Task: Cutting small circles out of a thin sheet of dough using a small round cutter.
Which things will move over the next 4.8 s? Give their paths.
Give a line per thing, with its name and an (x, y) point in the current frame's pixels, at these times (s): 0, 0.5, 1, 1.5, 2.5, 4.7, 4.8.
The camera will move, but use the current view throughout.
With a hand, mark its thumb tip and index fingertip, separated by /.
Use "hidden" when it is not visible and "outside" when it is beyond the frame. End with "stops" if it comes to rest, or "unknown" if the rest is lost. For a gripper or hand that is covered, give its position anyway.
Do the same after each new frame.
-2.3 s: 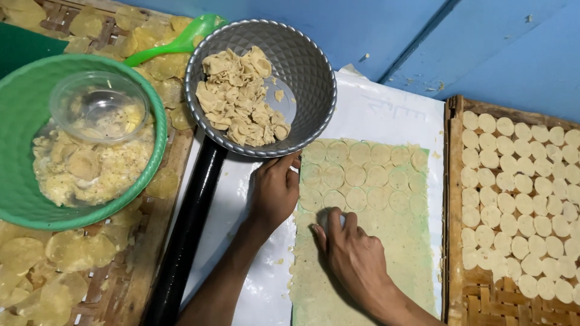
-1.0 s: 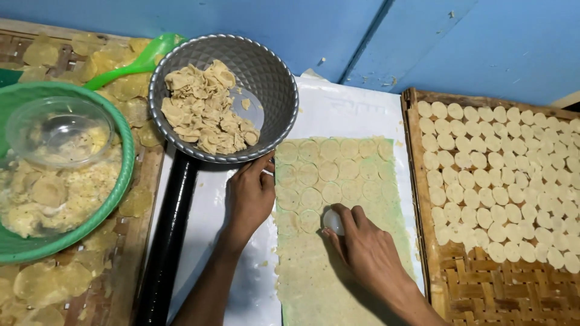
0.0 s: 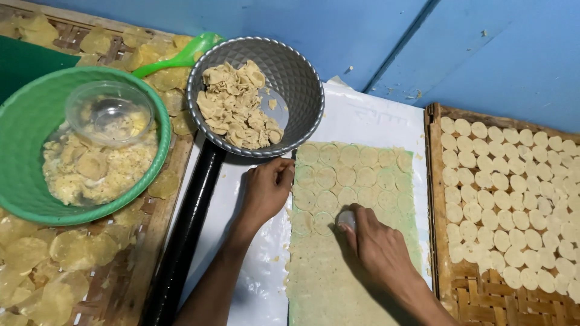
small round translucent plastic cutter: (345, 221) (373, 222) (366, 218) (370, 215) (389, 216) hidden (374, 301)
thin dough sheet on green plastic mat: (354, 239) (354, 239) (354, 239) (354, 239) (354, 239) (364, 211) (365, 207)
left hand: (290, 173)/(291, 167) (297, 171)/(298, 167) (297, 172)/(298, 166) (294, 172)/(297, 165) (296, 170)/(298, 163) (299, 173)/(296, 153) (299, 175)/(298, 154)
right hand: (339, 224)/(352, 213) (365, 229)/(380, 208) (360, 221)/(372, 211) (366, 220)/(380, 205) (380, 219)/(394, 214) (384, 323)/(386, 300) (367, 307)/(373, 282)

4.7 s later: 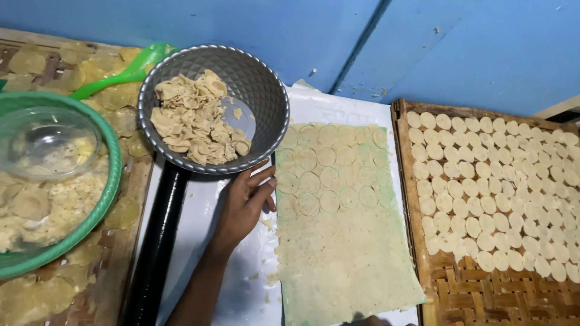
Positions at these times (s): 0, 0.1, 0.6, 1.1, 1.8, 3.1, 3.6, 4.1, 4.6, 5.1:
small round translucent plastic cutter: hidden (359, 302) (289, 222) (289, 218) (332, 224) (328, 217) (333, 215) (333, 210) (357, 210) (353, 206)
right hand: (370, 324)/(371, 300) (353, 310)/(356, 284) (281, 232)/(296, 209) (278, 228)/(296, 213) (323, 234)/(338, 212) (321, 224)/(331, 205) (323, 220)/(338, 207) (321, 215)/(335, 210) (351, 215)/(364, 198) (346, 209)/(359, 206)

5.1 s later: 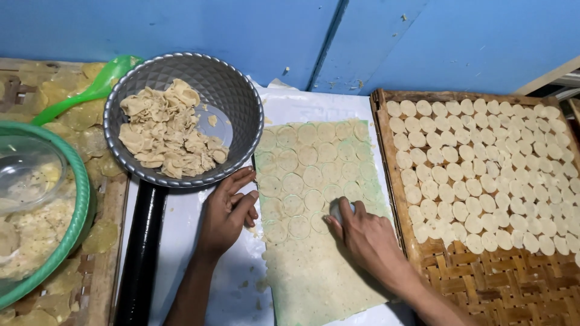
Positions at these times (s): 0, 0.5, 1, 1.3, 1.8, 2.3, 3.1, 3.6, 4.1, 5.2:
small round translucent plastic cutter: (338, 211) (366, 216) (359, 208) (359, 208) (386, 213) (377, 210) outside (318, 267) (276, 232) (306, 234)
thin dough sheet on green plastic mat: (324, 215) (324, 215) (324, 215) (324, 215) (324, 215) (324, 215) (322, 213) (324, 197) stops
right hand: (330, 216)/(344, 210) (360, 221)/(372, 208) (347, 211)/(363, 211) (351, 212)/(362, 212) (381, 221)/(392, 207) (370, 214)/(390, 209) outside/(349, 323) (313, 281)/(327, 249) (266, 240)/(288, 221) (299, 244)/(311, 219)

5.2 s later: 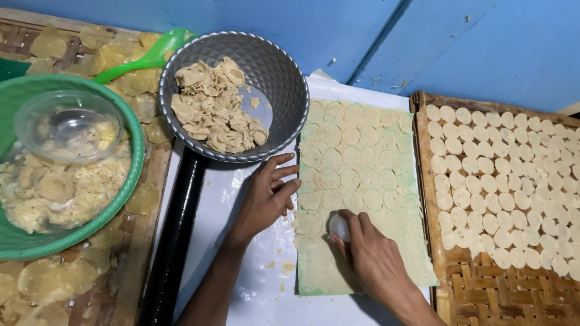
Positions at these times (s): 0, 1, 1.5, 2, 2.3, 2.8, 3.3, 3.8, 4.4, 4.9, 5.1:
small round translucent plastic cutter: (339, 226) (335, 219) (363, 224) (355, 215) (353, 215) (365, 217) (379, 220) (379, 215) (384, 218) (415, 230) (408, 229)
left hand: (296, 186)/(293, 159) (295, 185)/(291, 160) (295, 184)/(291, 158) (294, 184)/(291, 157) (294, 184)/(292, 157) (295, 185)/(292, 158) (294, 184)/(292, 157) (294, 185)/(293, 156) (293, 186)/(292, 157) (295, 180)/(297, 163) (299, 183)/(302, 173)
right hand: (332, 235)/(345, 212) (322, 230)/(331, 214) (358, 234)/(368, 207) (342, 217)/(357, 218) (343, 220)/(358, 211) (362, 221)/(365, 216) (372, 225)/(381, 208) (370, 221)/(381, 213) (379, 221)/(383, 213) (412, 233)/(424, 223) (404, 233)/(416, 221)

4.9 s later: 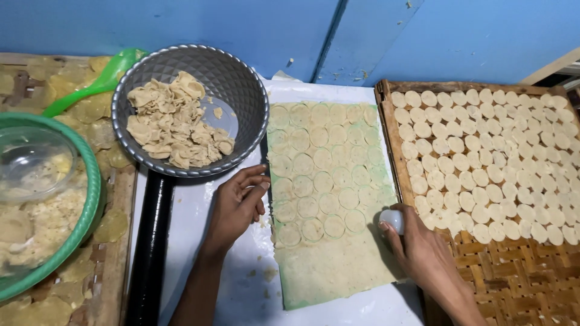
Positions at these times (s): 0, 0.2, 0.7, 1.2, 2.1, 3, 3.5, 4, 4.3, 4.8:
small round translucent plastic cutter: (391, 222) (385, 222) (371, 229) (356, 227) (368, 257) (388, 221) (376, 213) (389, 254) (361, 307) (325, 245)
thin dough sheet on green plastic mat: (333, 196) (334, 197) (312, 193) (316, 195) (313, 200) (319, 192) (316, 192) (316, 192) (325, 188) (329, 169)
left hand: (265, 189)/(266, 171) (269, 191)/(273, 181) (253, 174)/(251, 167) (256, 178)/(255, 171) (254, 178)/(252, 170) (256, 176)/(255, 173) (254, 178)/(254, 174) (253, 177)/(255, 173) (256, 183)/(264, 170) (265, 192)/(261, 160)
right hand: (388, 226)/(399, 214) (381, 227)/(392, 213) (362, 239)/(378, 220) (346, 230)/(365, 224) (364, 258)/(365, 239) (383, 229)/(398, 220) (367, 218)/(383, 213) (388, 258)/(386, 242) (356, 308)/(356, 289) (319, 257)/(334, 230)

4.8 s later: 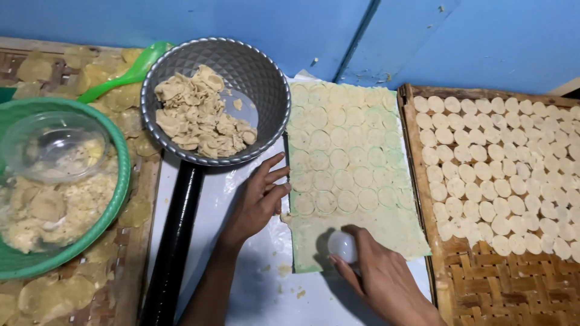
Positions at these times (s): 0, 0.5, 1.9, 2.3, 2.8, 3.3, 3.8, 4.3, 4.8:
small round translucent plastic cutter: (343, 246) (302, 224) (324, 225) (325, 223) (326, 221) (358, 227) (349, 218) stops
right hand: (336, 257)/(352, 232) (291, 233)/(314, 217) (317, 235)/(327, 209) (313, 234)/(323, 215) (312, 230)/(325, 213) (350, 237)/(362, 213) (336, 224)/(350, 217) stops

